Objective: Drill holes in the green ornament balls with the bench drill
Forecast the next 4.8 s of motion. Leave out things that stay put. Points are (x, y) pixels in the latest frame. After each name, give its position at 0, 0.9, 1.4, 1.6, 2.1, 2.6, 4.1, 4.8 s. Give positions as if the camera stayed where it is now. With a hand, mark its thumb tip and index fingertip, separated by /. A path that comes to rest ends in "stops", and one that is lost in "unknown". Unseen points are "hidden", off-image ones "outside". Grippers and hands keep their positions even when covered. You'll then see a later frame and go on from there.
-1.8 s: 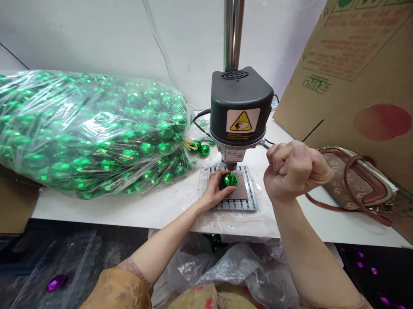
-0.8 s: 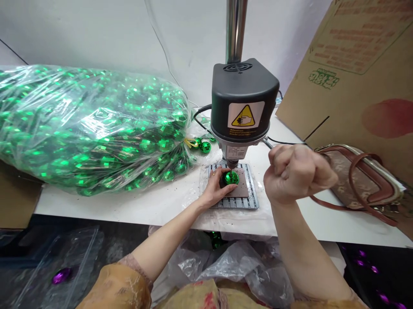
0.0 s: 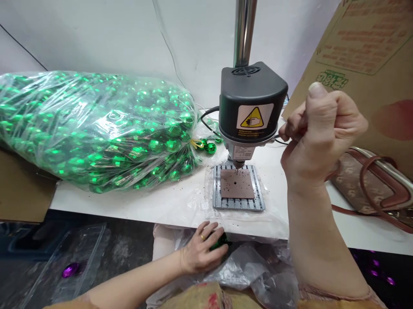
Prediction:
green ornament ball: (211, 149) (219, 165) (233, 176) (235, 177) (238, 179) (238, 178) (234, 180) hidden
left hand: (217, 245)/(225, 245) (219, 162)/(219, 159) (236, 183)/(231, 168) (240, 185)/(233, 170) (243, 187)/(238, 170) (244, 187)/(237, 171) (242, 186)/(231, 172) (212, 182)/(220, 180)
right hand: (311, 85)/(310, 126) (316, 85)/(307, 126) (319, 88)/(309, 129) (323, 89)/(311, 130) (319, 89)/(310, 129) (310, 135)/(304, 168) (312, 97)/(309, 137) (317, 100)/(306, 137)

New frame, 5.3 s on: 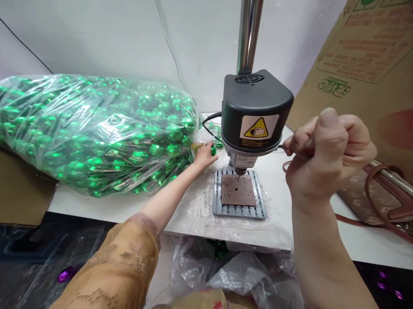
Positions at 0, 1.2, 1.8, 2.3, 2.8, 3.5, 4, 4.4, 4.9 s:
green ornament ball: (212, 150) (242, 187) (241, 187) (240, 187) (239, 188) hidden hidden hidden hidden
green ornament ball: hidden hidden hidden hidden hidden hidden (203, 156) (211, 162) (222, 171)
left hand: (220, 153)/(216, 148) (244, 194)/(236, 177) (244, 192)/(235, 178) (244, 192)/(236, 178) (244, 190)/(233, 179) (212, 184)/(221, 174) (201, 172)/(207, 169) (207, 158)/(212, 155) (223, 170)/(221, 162)
right hand: (324, 113)/(313, 149) (330, 117)/(311, 150) (314, 153)/(308, 185) (302, 167)/(305, 191) (314, 115)/(308, 156) (321, 98)/(316, 138) (325, 102)/(312, 138) (328, 102)/(314, 139) (326, 103)/(315, 137)

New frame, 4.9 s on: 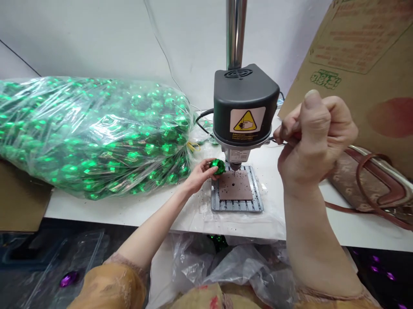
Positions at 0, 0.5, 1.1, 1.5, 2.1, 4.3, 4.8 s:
green ornament ball: (218, 167) (230, 178) (234, 181) (234, 180) (235, 181) hidden hidden
metal drill feed lever: (272, 138) (273, 139) (272, 143) (271, 144) (270, 150) (268, 134) (269, 136)
left hand: (218, 167)/(217, 159) (236, 186)/(230, 171) (240, 189)/(233, 173) stops
right hand: (309, 94)/(302, 128) (313, 95)/(300, 130) (306, 130)/(296, 165) (301, 145)/(300, 174) (284, 164)/(294, 186) (301, 103)/(303, 140) (305, 97)/(305, 136)

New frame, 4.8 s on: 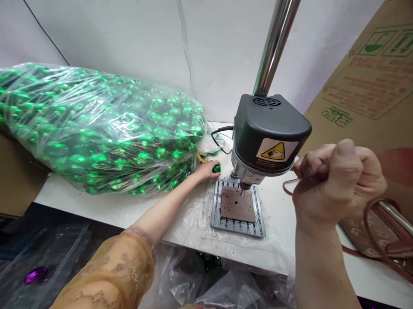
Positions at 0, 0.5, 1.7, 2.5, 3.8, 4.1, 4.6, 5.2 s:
green ornament ball: (216, 169) (212, 175) (239, 198) (238, 198) (239, 198) (238, 198) (217, 277) hidden
left hand: (220, 174)/(221, 166) (218, 182)/(215, 168) (243, 208)/(240, 189) (243, 208)/(240, 190) (243, 208)/(240, 190) (243, 207)/(238, 190) (222, 297)/(231, 275) (214, 179)/(219, 174)
right hand: (341, 140)/(332, 173) (341, 141)/(329, 173) (347, 142)/(326, 172) (336, 181)/(318, 208) (327, 171)/(318, 203) (331, 122)/(331, 159) (340, 124)/(331, 161) (338, 126)/(332, 160)

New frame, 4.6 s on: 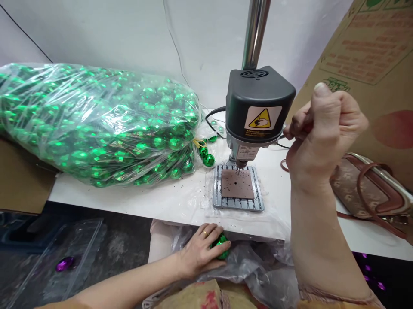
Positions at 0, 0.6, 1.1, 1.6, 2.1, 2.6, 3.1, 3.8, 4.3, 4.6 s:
green ornament ball: (208, 160) (212, 160) (221, 166) (231, 175) (234, 178) (238, 177) (238, 179) (238, 178) (238, 179) (231, 196)
metal drill feed lever: (283, 136) (282, 135) (283, 136) (283, 137) (284, 137) (284, 136) (282, 142) (281, 145) (282, 139) (283, 136)
left hand: (226, 262)/(233, 244) (212, 165)/(217, 159) (223, 169)/(220, 158) (235, 180)/(230, 167) (241, 185)/(235, 169) (244, 183)/(236, 171) (244, 184)/(236, 172) (244, 184)/(236, 172) (244, 183)/(235, 172) (239, 202)/(231, 190)
right hand: (322, 86)/(314, 125) (320, 87)/(315, 124) (320, 85)/(315, 123) (320, 85)/(315, 123) (322, 86)/(314, 123) (322, 88)/(312, 126) (317, 131)/(305, 165) (302, 154)/(304, 179) (315, 114)/(306, 149) (316, 88)/(314, 126)

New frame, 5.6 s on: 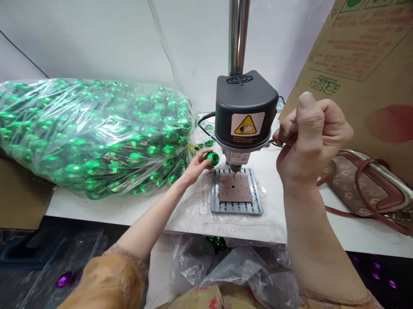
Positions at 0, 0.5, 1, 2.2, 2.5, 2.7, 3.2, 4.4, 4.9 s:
green ornament ball: (212, 159) (228, 177) (235, 183) (235, 183) (235, 182) (236, 183) (232, 186) hidden hidden
metal drill feed lever: (272, 141) (273, 141) (274, 141) (271, 150) (270, 151) (270, 152) (273, 139) (271, 133) (272, 136)
left hand: (214, 158)/(214, 151) (229, 176)/(224, 169) (238, 188)/(230, 175) stops
right hand: (304, 96)/(300, 132) (308, 92)/(301, 131) (311, 96)/(296, 132) (291, 159)/(296, 183) (290, 163)/(294, 185) (284, 169)/(290, 188) (296, 76)/(301, 119) (296, 90)/(295, 124) (298, 90)/(298, 122)

